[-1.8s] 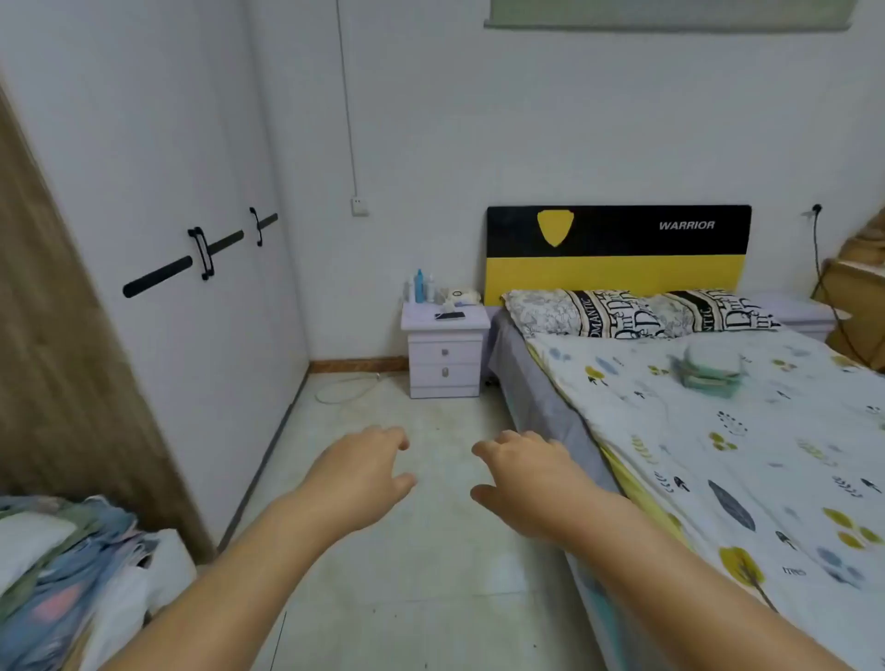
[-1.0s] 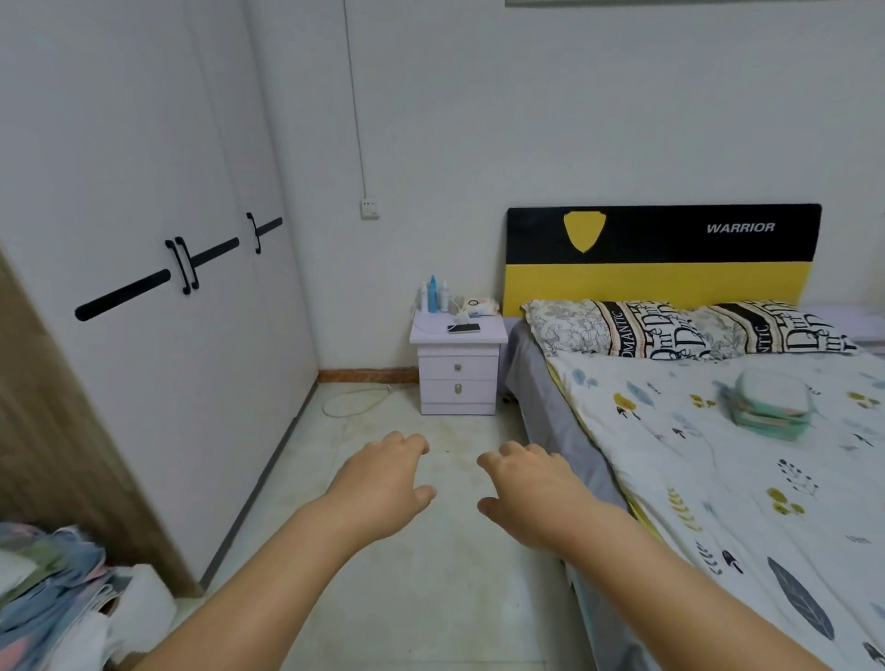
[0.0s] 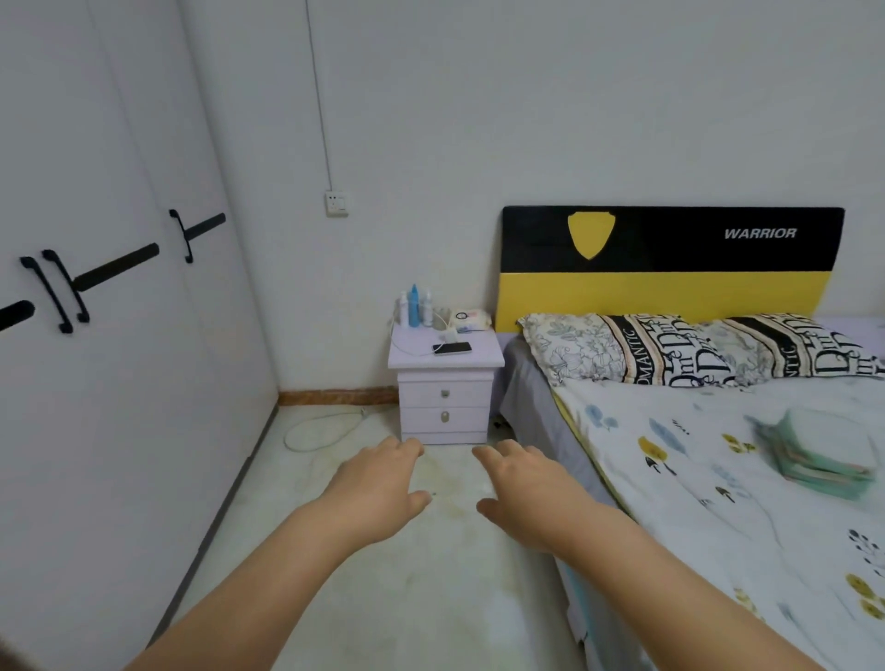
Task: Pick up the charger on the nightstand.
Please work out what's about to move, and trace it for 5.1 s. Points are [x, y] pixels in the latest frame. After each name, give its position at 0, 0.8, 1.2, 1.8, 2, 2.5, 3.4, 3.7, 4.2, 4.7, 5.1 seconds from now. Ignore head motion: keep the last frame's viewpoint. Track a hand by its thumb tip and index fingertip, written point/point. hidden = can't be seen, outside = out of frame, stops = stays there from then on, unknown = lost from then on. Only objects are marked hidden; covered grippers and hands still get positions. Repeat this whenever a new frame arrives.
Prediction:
white charger adapter: [449, 335] [449, 335] [449, 335] [449, 335] [449, 335] [449, 335] [449, 335] [449, 335] [449, 335] [451, 324] [442, 292]
white charging cable: hidden [439, 346] [439, 346] [439, 346] [439, 346] [439, 346] [439, 346] [439, 346] [439, 346] [437, 336] [435, 307]
left hand: [432, 488]/[423, 444] [433, 364]/[426, 345] [424, 326]/[421, 313] [438, 291]/[433, 284] [433, 285]/[428, 279] [420, 266]/[418, 261] [443, 289]/[440, 292] [439, 303]/[438, 305] [437, 319]/[436, 324] [436, 314]/[432, 320] [431, 288]/[428, 294]
right hand: [476, 498]/[477, 454] [457, 368]/[457, 346] [444, 336]/[449, 323] [451, 292]/[453, 283] [450, 288]/[451, 283] [436, 271]/[439, 270] [460, 291]/[462, 293] [461, 308]/[461, 312] [453, 321]/[458, 330] [450, 317]/[452, 324] [438, 286]/[447, 287]

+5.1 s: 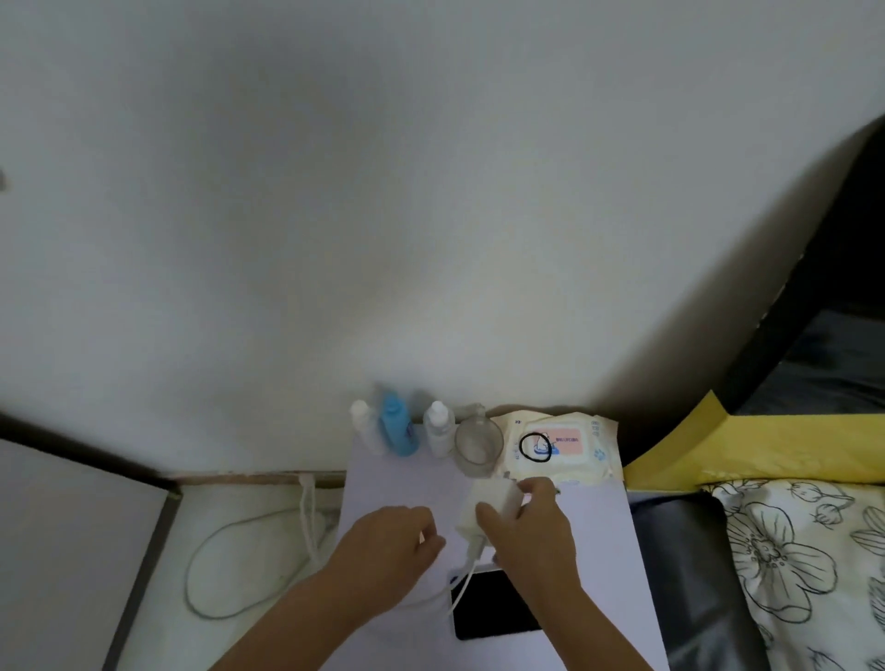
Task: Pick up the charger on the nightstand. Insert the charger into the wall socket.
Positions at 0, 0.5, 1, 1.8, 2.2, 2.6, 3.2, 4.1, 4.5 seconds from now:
white charger adapter: [488, 508] [303, 518] outside outside outside outside outside outside outside
white charging cable: [460, 592] [331, 623] [189, 568] [171, 430] [178, 388] [212, 385] [231, 386] [459, 510] [459, 510]
left hand: [443, 524]/[434, 527] [274, 553]/[301, 546] outside outside outside outside outside outside outside
right hand: [473, 505]/[508, 486] [259, 545]/[306, 499] outside outside outside outside outside outside outside

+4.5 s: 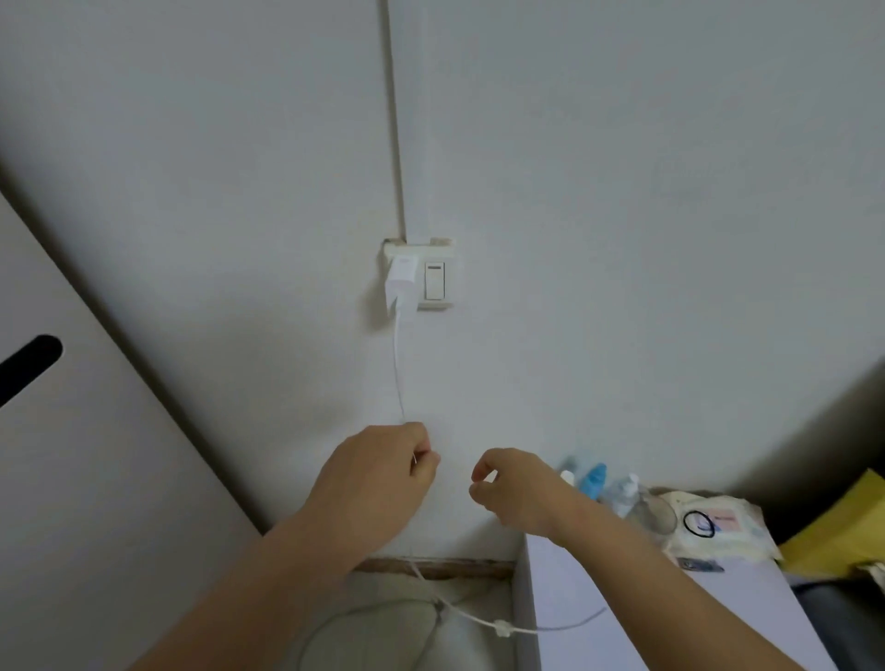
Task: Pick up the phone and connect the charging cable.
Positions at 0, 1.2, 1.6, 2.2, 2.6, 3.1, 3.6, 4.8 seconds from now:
white charging cable: [456, 610] [456, 610] [456, 610] [631, 596] [613, 600] [614, 580] [719, 537] [779, 655]
black smartphone with white edges: hidden [704, 659] [704, 659] [706, 652] [712, 656] [729, 600] [782, 548] [822, 502]
left hand: [435, 435]/[425, 460] [672, 572]/[664, 583] [659, 587]/[654, 593] [675, 629]/[659, 597] [647, 572]/[639, 570] [674, 550]/[681, 561] [703, 537]/[733, 568] [770, 537]/[809, 578]
right hand: [474, 478]/[469, 476] [742, 625]/[758, 638] [710, 654]/[718, 655] [680, 622]/[762, 661] [706, 635]/[756, 627] [719, 591]/[735, 578] [805, 523]/[794, 516] [846, 477]/[834, 463]

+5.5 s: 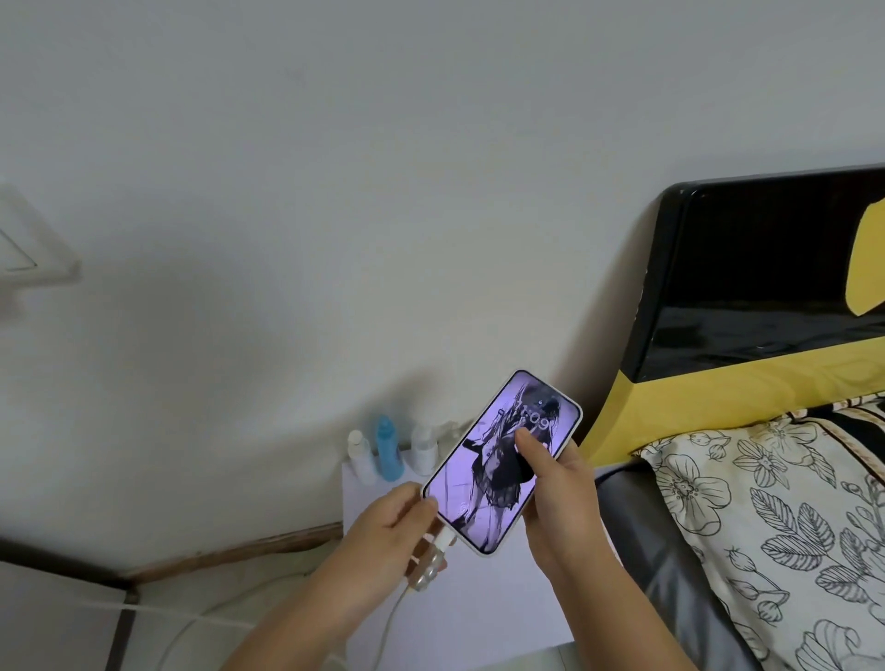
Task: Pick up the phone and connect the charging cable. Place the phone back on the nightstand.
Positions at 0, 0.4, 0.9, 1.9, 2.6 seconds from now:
white charging cable: [393, 613] [388, 621] [388, 618] [407, 612] [317, 617]
black smartphone with white edges: [502, 461] [490, 474] [479, 471] [479, 520] [454, 559]
left hand: [432, 496]/[448, 518] [421, 487]/[450, 494] [414, 491]/[444, 497] [429, 533]/[461, 517] [413, 561]/[444, 558]
right hand: [515, 433]/[509, 416] [514, 443]/[498, 431] [514, 469]/[488, 453] [503, 522]/[482, 509] [503, 598]/[490, 589]

